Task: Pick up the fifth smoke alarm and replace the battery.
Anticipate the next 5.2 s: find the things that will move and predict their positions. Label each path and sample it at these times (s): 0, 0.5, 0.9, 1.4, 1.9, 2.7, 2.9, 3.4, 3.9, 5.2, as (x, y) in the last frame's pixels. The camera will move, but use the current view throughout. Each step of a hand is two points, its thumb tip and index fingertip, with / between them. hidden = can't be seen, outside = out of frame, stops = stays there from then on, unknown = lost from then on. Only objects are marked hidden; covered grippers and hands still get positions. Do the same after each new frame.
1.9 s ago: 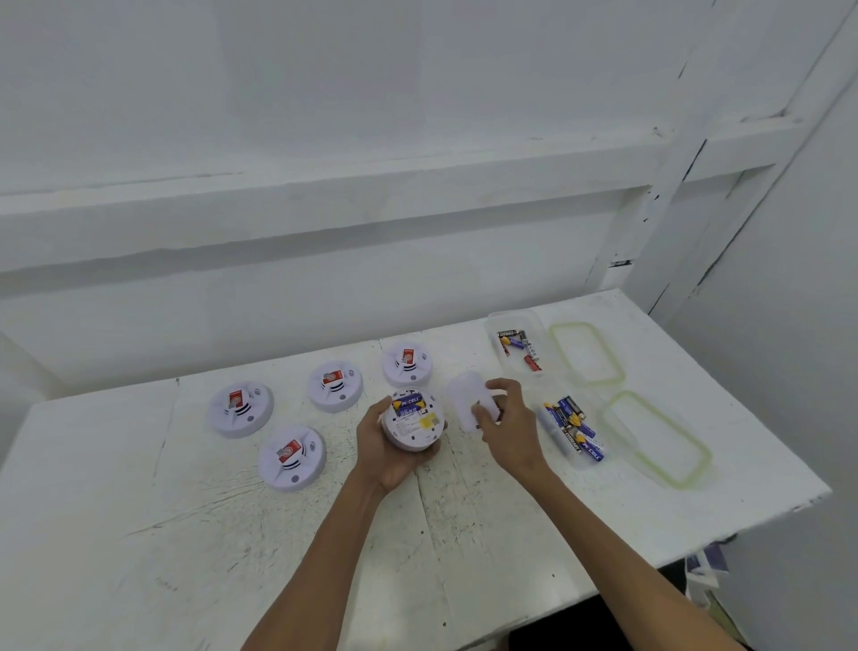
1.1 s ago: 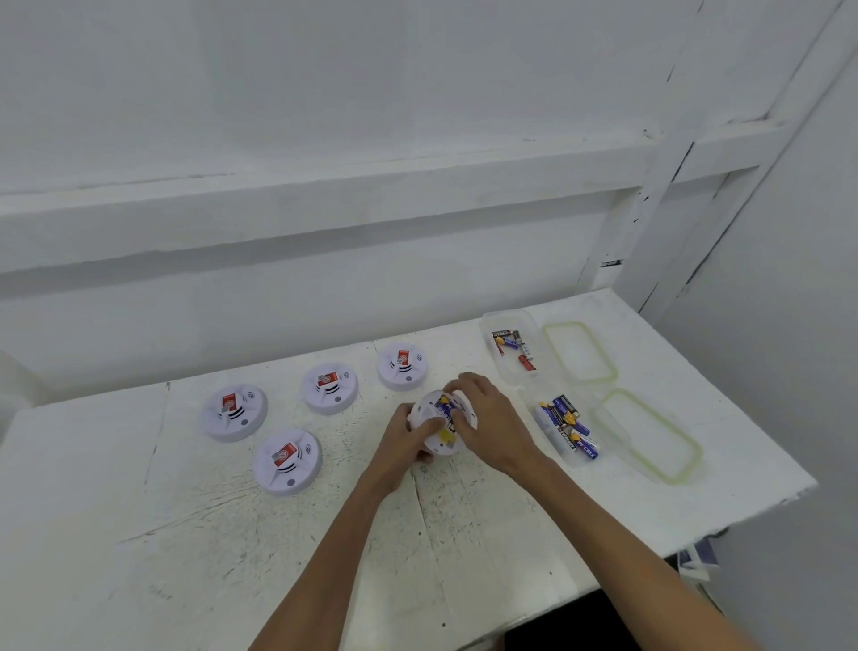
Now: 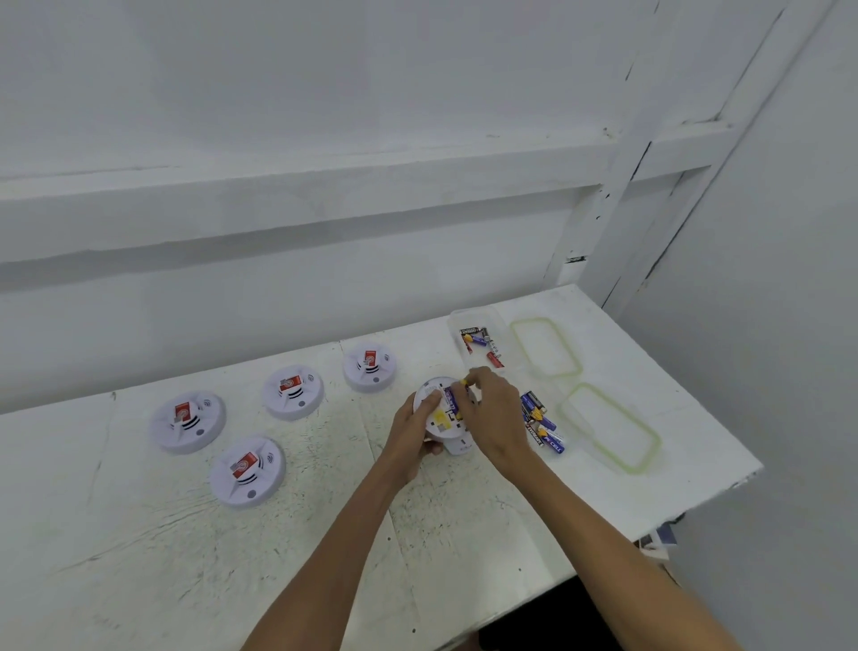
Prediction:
round white smoke alarm: (441, 408) (438, 412) (437, 409) (432, 412) (430, 405) (421, 400) (420, 397) stops
blue and yellow battery: (452, 403) (444, 405) (447, 403) (445, 401) (443, 399) (519, 395) hidden hidden hidden hidden
blue and yellow battery: (479, 340) (479, 340) (479, 340) (479, 340) (479, 340) (479, 340) (479, 340) hidden hidden (471, 319)
left hand: (438, 393)/(447, 396) (431, 399)/(437, 400) (436, 393)/(442, 398) (436, 392)/(443, 403) (429, 392)/(441, 402) (416, 387)/(425, 395) (414, 384)/(422, 385) (414, 380)/(417, 378) (407, 381)/(409, 366) (408, 377)/(407, 365)
right hand: (455, 382)/(466, 382) (514, 393)/(523, 394) (457, 411)/(453, 390) (453, 428)/(453, 412) (459, 411)/(444, 404) (524, 399)/(527, 397) (532, 390)/(530, 400) (489, 343)/(475, 333) (469, 343)/(461, 333) (475, 326)/(473, 319)

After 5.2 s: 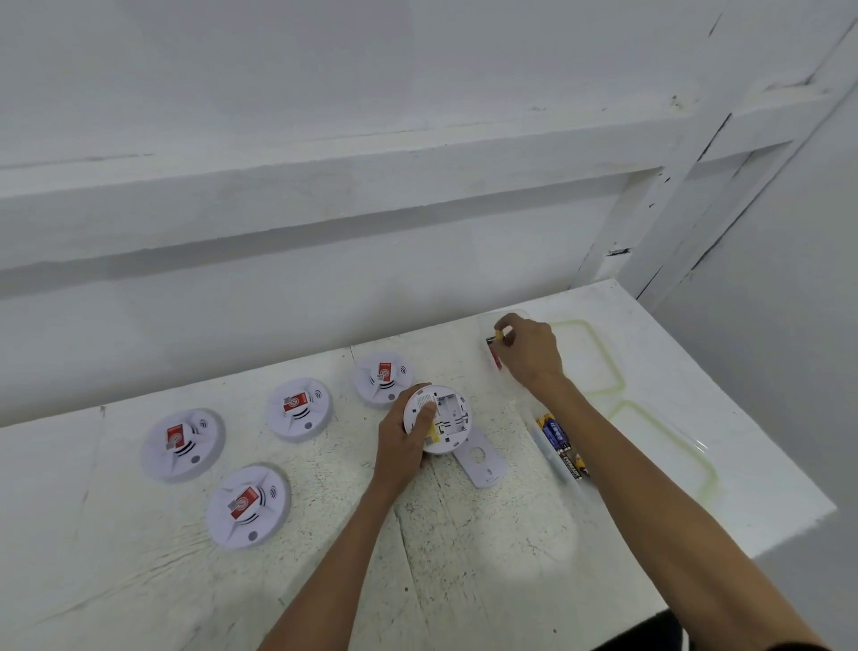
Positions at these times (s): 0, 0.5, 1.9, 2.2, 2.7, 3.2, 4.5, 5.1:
round white smoke alarm: (438, 419) (437, 421) (439, 421) (437, 419) (438, 419) (434, 419) (416, 425) (426, 436)
white plastic mounting plate: (479, 458) (479, 458) (479, 458) (479, 458) (479, 458) (479, 458) (463, 447) (436, 418)
blue and yellow battery: (501, 333) (457, 394) (456, 415) (455, 415) (455, 415) (451, 407) (437, 425) hidden
black battery: (496, 339) (496, 339) (496, 339) (496, 341) (466, 370) (446, 417) (425, 422) hidden
left hand: (428, 403)/(427, 386) (428, 402)/(429, 385) (425, 403)/(426, 389) (423, 404)/(426, 388) (423, 403)/(426, 389) (423, 403)/(426, 388) (402, 422)/(401, 406) (400, 420)/(427, 410)
right hand: (504, 339)/(502, 329) (451, 396)/(451, 383) (515, 351)/(513, 337) (514, 344)/(510, 340) (460, 367)/(466, 367) (445, 432)/(448, 421) (457, 472)/(484, 440) (428, 447)/(443, 403)

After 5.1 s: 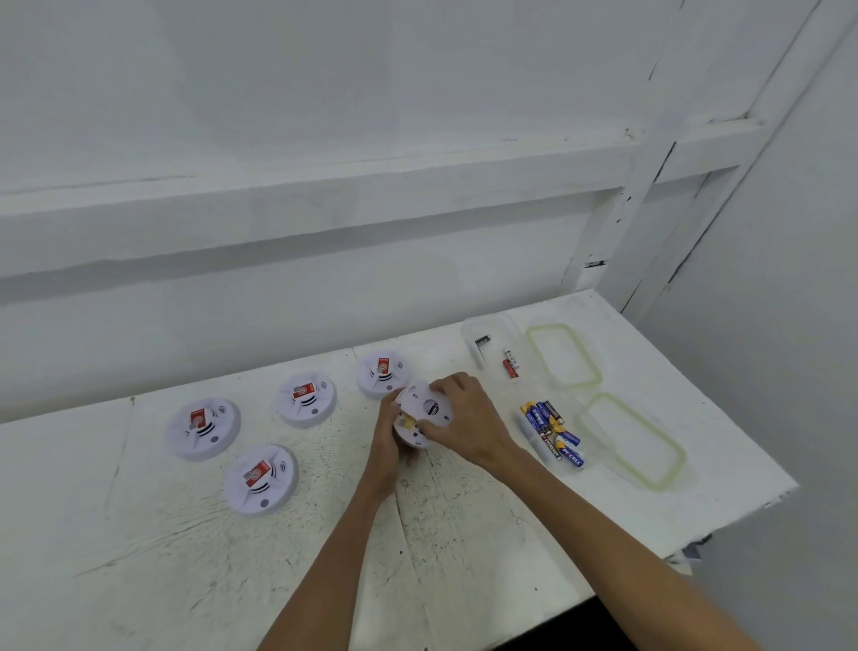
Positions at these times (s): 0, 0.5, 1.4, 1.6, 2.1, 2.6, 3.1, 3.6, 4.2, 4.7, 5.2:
round white smoke alarm: (418, 417) (418, 419) (419, 417) (420, 418) (440, 399) (435, 408) (438, 436) (444, 412) stops
left hand: (395, 402)/(420, 395) (421, 409)/(415, 393) (406, 405)/(407, 393) (399, 397)/(405, 385) (415, 416)/(422, 406) (417, 413)/(412, 389) (413, 404)/(417, 409) (444, 433)/(424, 392) stops
right hand: (420, 423)/(433, 386) (415, 425)/(424, 385) (426, 444)/(444, 402) (433, 442)/(434, 397) (460, 390)/(458, 391) (463, 401)/(451, 406) (452, 421)/(445, 431) (461, 404)/(449, 405) stops

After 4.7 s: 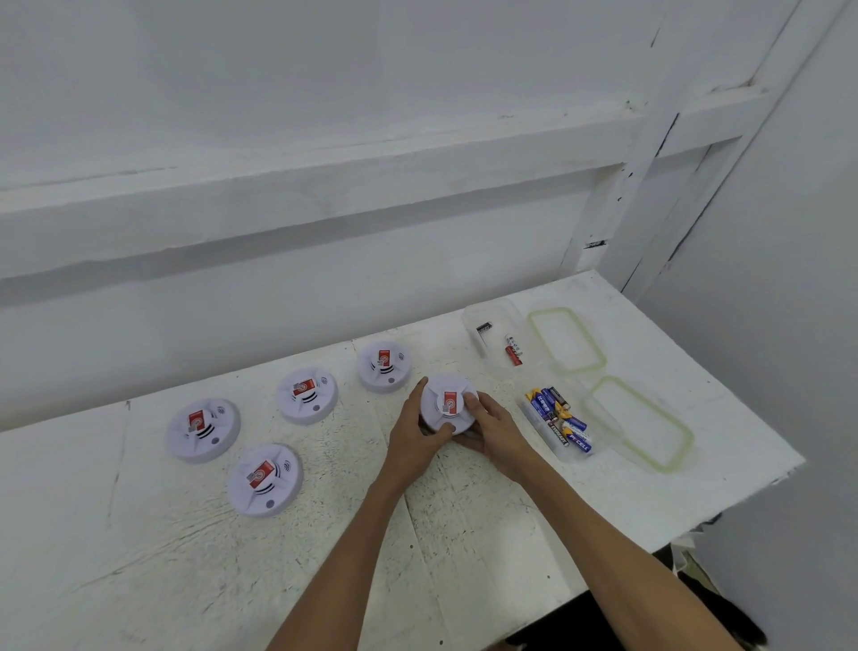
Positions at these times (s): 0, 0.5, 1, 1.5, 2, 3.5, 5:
round white smoke alarm: (449, 404) (450, 404) (449, 406) (448, 405) (448, 405) (448, 405) (381, 434)
left hand: (456, 422)/(430, 382) (451, 423)/(428, 383) (423, 414)/(422, 385) (423, 413)/(422, 385) (424, 412)/(424, 384) (423, 412)/(423, 385) (406, 455)/(366, 421)
right hand: (467, 396)/(455, 394) (468, 396)/(455, 395) (465, 397)/(455, 396) (465, 397)/(454, 396) (465, 397)/(454, 397) (465, 397)/(455, 396) (400, 416)/(404, 409)

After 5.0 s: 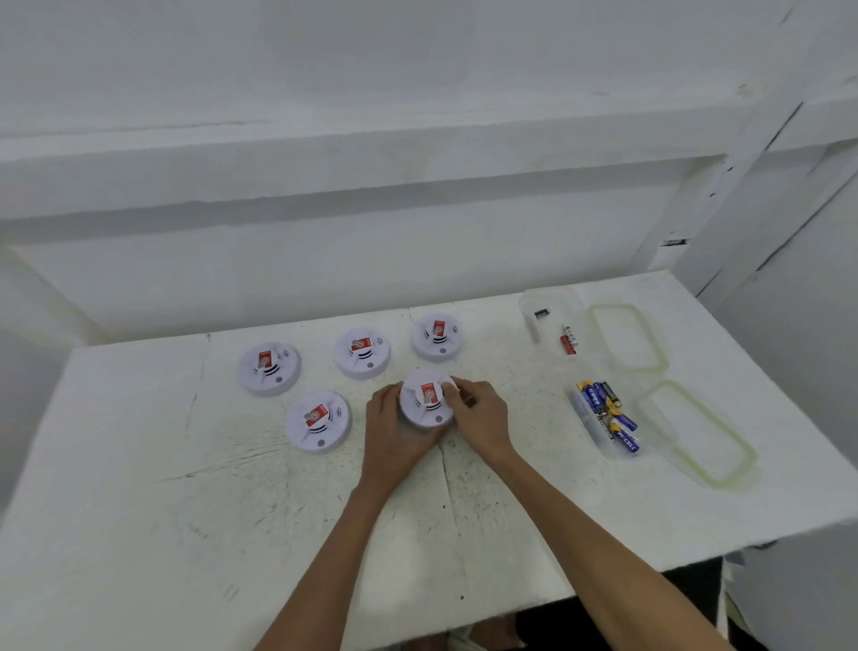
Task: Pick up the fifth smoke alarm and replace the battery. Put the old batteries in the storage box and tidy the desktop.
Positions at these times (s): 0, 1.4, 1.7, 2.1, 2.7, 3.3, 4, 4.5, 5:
clear plastic box with a few batteries: (555, 326) (571, 327) (574, 324) (571, 317) (570, 319) (570, 312) (573, 303) stops
small clear green-rimmed lid: (627, 338) (631, 338) (633, 316) (588, 303) (571, 309) (571, 303) (574, 295) stops
left hand: (450, 421)/(416, 384) (550, 346)/(536, 322) (557, 347)/(536, 318) (526, 305)/(551, 319) (555, 326)/(526, 317) (551, 314)/(529, 307) (553, 309)/(529, 264) (548, 306)/(543, 277) (563, 346)/(544, 342)
right hand: (448, 384)/(452, 380) (627, 355)/(671, 341) (637, 325)/(654, 313) (565, 335)/(575, 315) (584, 325)/(602, 306) (581, 315)/(599, 303) (584, 349)/(589, 307) (580, 337)/(592, 286) (657, 390)/(684, 351)

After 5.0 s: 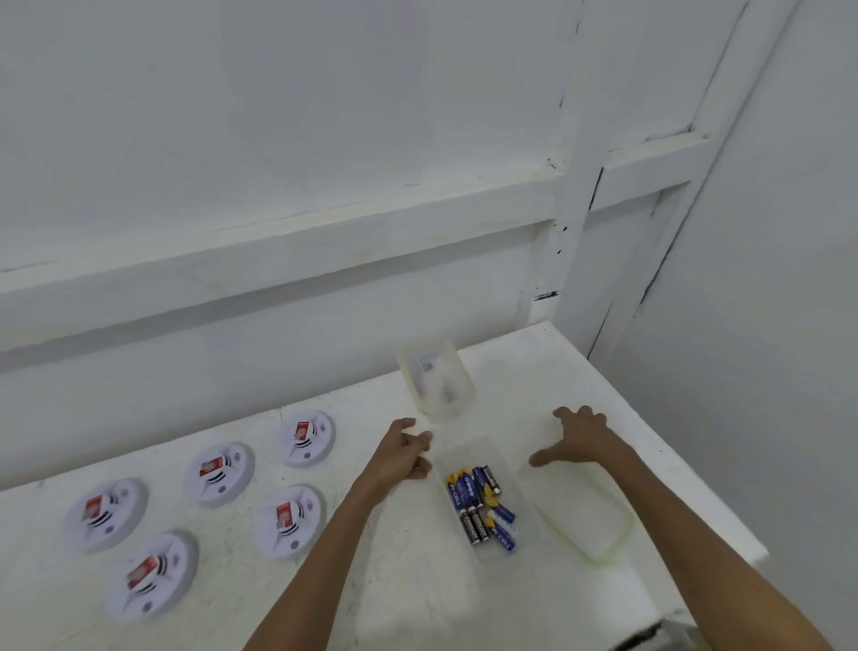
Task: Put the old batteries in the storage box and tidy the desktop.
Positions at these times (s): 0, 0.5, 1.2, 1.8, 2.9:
large clear green-rimmed lid: (582, 507) (569, 485) (487, 501) (487, 496) (494, 502)
left hand: (429, 432)/(418, 426) (450, 486)/(445, 491) (444, 500)/(446, 492) (464, 508)/(449, 526) (467, 513)/(442, 453)
right hand: (531, 463)/(560, 411) (558, 464)/(579, 438) (492, 487)/(514, 470) (491, 492)/(515, 472) (519, 573)/(514, 462)

